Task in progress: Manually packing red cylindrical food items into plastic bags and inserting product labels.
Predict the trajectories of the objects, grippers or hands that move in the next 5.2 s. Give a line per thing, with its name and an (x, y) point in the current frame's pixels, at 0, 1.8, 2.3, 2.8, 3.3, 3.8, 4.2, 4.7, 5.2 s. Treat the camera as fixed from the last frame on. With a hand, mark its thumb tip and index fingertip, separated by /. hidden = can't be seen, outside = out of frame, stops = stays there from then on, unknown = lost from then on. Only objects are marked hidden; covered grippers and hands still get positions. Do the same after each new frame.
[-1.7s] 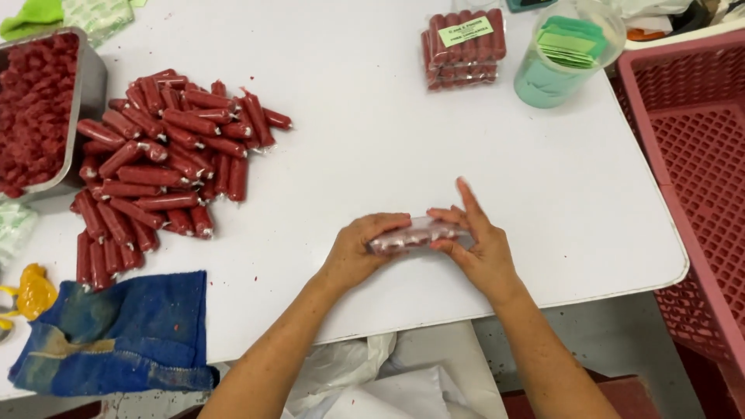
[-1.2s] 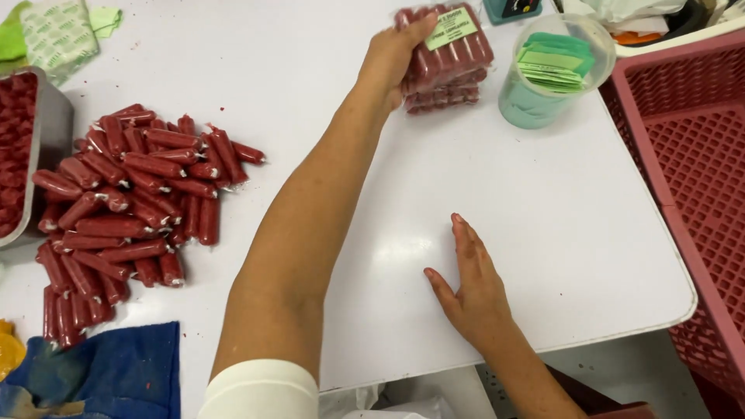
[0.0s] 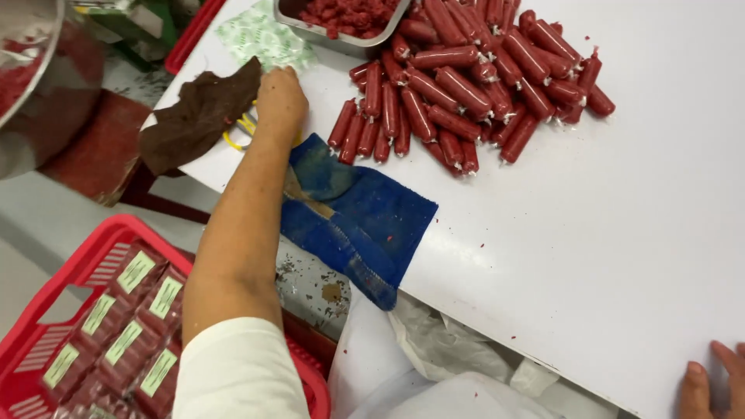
clear plastic bag: hidden hidden outside (694, 306) (711, 289) (717, 281) (715, 284) (719, 288) (712, 281)
pair of red sausages: (347, 130) (361, 128) (427, 134) (570, 251) stops
red sausage: hidden hidden hidden hidden hidden (556, 205) (540, 220) stops
left hand: (287, 88)/(289, 79) (374, 136)/(357, 86) (424, 159)/(426, 103) (552, 211)/(547, 179) (480, 94)/(492, 88) (576, 229)/(565, 191) (497, 174)/(524, 164) (436, 105)/(454, 92) (576, 217)/(572, 193)

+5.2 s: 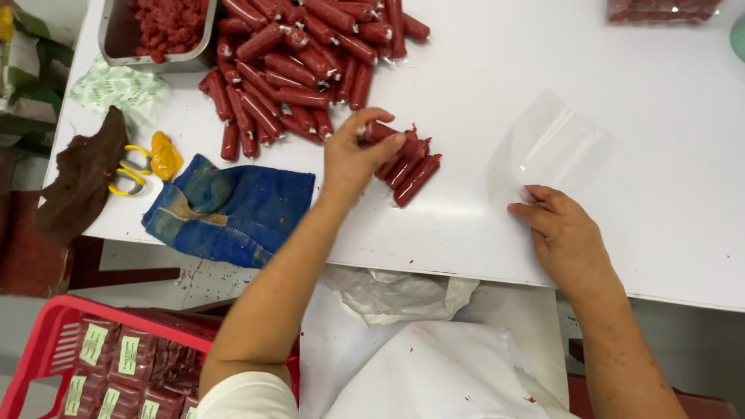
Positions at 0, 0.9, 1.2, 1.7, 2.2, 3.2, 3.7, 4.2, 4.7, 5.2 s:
clear plastic bag: (552, 149) (551, 153) (552, 152) (550, 152) (571, 165) (491, 196) (449, 191) (454, 222) (440, 198) (442, 209)
pair of red sausages: (413, 172) (415, 169) (409, 166) (483, 246) (482, 236) (506, 204) (479, 200) (479, 234) (463, 211) (469, 226)
red sausage: (398, 154) (396, 129) (381, 123) hidden hidden hidden hidden hidden hidden hidden
left hand: (402, 139)/(390, 121) (408, 166)/(408, 138) (389, 164)/(392, 130) (471, 268)/(490, 202) (487, 249)/(489, 198) (454, 210)/(450, 141) (452, 232)/(454, 176) (468, 227)/(453, 219) (444, 213)/(429, 180) (429, 247)/(444, 231)
right hand: (538, 225)/(514, 210) (540, 221)/(512, 208) (543, 220)/(516, 204) (542, 230)/(524, 185) (539, 257)/(499, 203) (471, 254)/(446, 220) (499, 185)/(505, 160) (479, 197)/(476, 177) (478, 202)/(478, 183) (474, 199)/(471, 185)

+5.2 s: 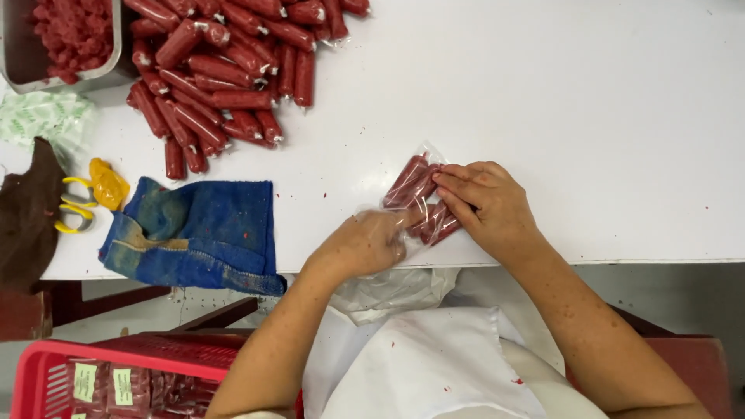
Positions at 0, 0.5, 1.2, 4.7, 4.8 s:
clear plastic bag: (410, 207) (401, 206) (399, 205) (446, 175) (446, 175)
pair of red sausages: (440, 221) (427, 217) (430, 215) (474, 174) (474, 174)
red sausage: hidden hidden (335, 263) (459, 159) (459, 159)
left hand: (402, 249)/(417, 227) (268, 193)/(285, 180) (329, 278)/(319, 259) (340, 233)/(345, 236) (340, 232)/(346, 232)

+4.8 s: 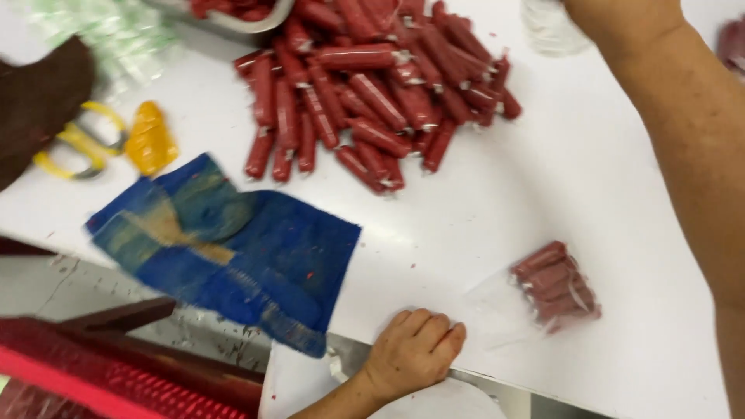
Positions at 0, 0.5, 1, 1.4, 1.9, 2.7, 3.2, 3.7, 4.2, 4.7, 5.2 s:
clear plastic bag: (538, 296) (538, 296) (538, 296) (527, 292) (518, 294) (525, 299) (533, 306) (534, 300) (525, 301) (510, 306) (513, 310)
pair of red sausages: (567, 307) (567, 307) (567, 307) (554, 314) (556, 314) (576, 325) (601, 321) (569, 321) (571, 311) (556, 294) (552, 309)
red sausage: (558, 289) (558, 289) (558, 289) hidden hidden (572, 306) (566, 302) (560, 298) (555, 295) (534, 281) (532, 295)
left hand: (458, 330)/(459, 330) (465, 326)/(468, 327) (471, 329)/(476, 328) (495, 347)/(528, 320) (502, 338)/(525, 295) (489, 351)/(500, 322) (484, 344)/(493, 319) (386, 308)/(388, 307) (491, 386)/(481, 322) (481, 372)/(466, 366) (546, 380)/(546, 351)

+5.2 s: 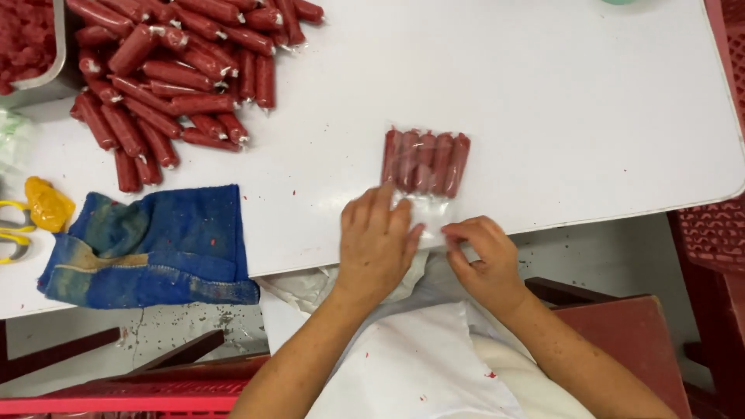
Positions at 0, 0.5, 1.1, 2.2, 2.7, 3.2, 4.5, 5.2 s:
clear plastic bag: (421, 184) (413, 187) (411, 193) (428, 170) (426, 170) (423, 178) (421, 175) (443, 186)
pair of red sausages: (451, 164) (450, 181) (432, 214) hidden hidden (447, 205) (451, 199) (472, 208)
red sausage: (425, 162) (429, 168) hidden hidden hidden (450, 181) (451, 176) hidden
green product label: hidden hidden hidden hidden hidden outside (353, 169) (450, 181)
green product label: hidden hidden hidden hidden hidden outside (359, 161) (461, 167)
left hand: (421, 222)/(406, 198) (396, 224)/(369, 203) (437, 215)/(383, 153) (321, 135)/(267, 105) (255, 133)/(259, 135) unknown
right hand: (448, 239)/(443, 226) (445, 150)/(421, 144) (426, 207)/(434, 142) (420, 202)/(426, 147) (424, 202)/(431, 144) outside (460, 224)/(461, 123) (470, 229)/(457, 135)

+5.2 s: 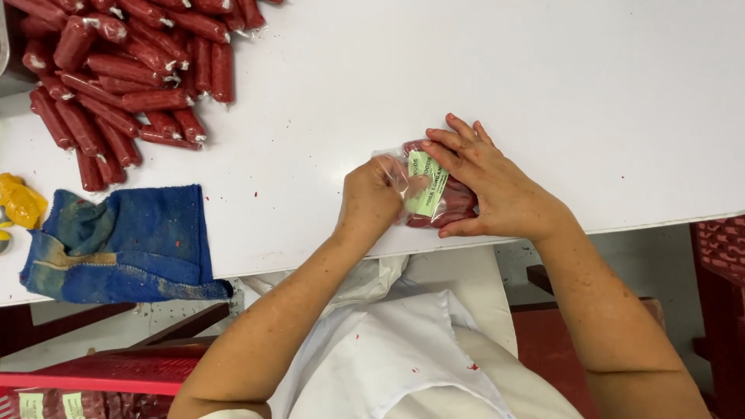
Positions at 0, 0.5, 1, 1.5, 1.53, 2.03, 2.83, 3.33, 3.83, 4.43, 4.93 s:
clear plastic bag: (425, 186) (412, 185) (414, 189) (414, 189) (412, 189) (408, 189) (408, 189) (395, 195) (430, 179) (462, 166) (474, 5)
green product label: (428, 184) (435, 174) (432, 186) (431, 184) (431, 184) (425, 184) (425, 184) hidden hidden hidden outside
green product label: (421, 183) (406, 187) (406, 188) (291, 169) (290, 176) (571, 116) hidden hidden outside stops
left hand: (420, 177)/(406, 183) (368, 187)/(369, 190) (381, 192)/(377, 184) (294, 178)/(288, 174) (293, 188)/(288, 185) (162, 239)/(167, 213) (365, 240)/(352, 227) (334, 300)/(282, 179) (406, 222)/(358, 179) (442, 196)/(454, 145) outside
right hand: (435, 246)/(423, 143) (438, 237)/(413, 178) (430, 196)/(422, 140) (435, 203)/(436, 136) (437, 212)/(440, 138) (637, 84)/(651, 89) (385, 131)/(379, 122) (440, 205)/(441, 179) (476, 171)/(523, 104) (473, 177)/(530, 95) (484, 150)/(561, 79)

